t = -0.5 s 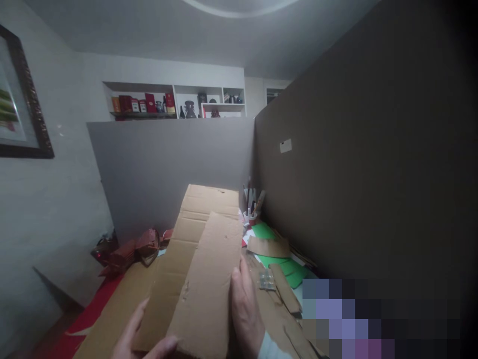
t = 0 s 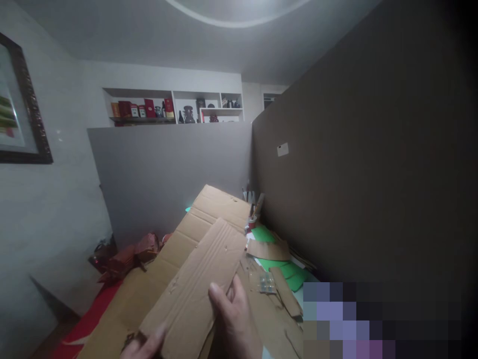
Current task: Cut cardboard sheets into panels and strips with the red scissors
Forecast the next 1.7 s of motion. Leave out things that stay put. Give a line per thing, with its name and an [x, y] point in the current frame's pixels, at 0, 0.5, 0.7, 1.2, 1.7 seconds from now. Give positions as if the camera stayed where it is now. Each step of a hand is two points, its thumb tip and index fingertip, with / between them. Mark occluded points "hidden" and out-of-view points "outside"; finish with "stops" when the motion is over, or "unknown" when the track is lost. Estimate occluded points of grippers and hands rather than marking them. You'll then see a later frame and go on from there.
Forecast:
small ribbed cardboard panel: [196, 289] [196, 307] [206, 293] [217, 286] [223, 290]
large creased cardboard sheet: [183, 251] [197, 248] [208, 247] [207, 249] [209, 240]
right hand: [213, 286]/[214, 262] [232, 260]/[229, 244] [232, 259]/[229, 243] [236, 255]/[232, 243] [235, 256]/[236, 244]

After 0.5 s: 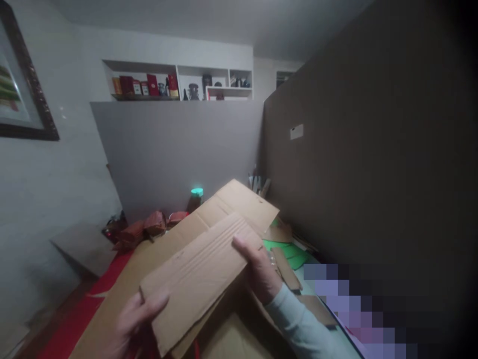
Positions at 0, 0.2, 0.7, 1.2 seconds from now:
red-handled scissors: [196, 349] outside outside [165, 358]
small ribbed cardboard panel: [200, 277] [210, 266] [220, 262] [226, 265]
large creased cardboard sheet: [205, 224] [216, 224] [215, 226] [218, 217]
left hand: [171, 284]/[173, 271] [165, 280]/[178, 271] [174, 287]/[185, 300] [182, 302]/[182, 316]

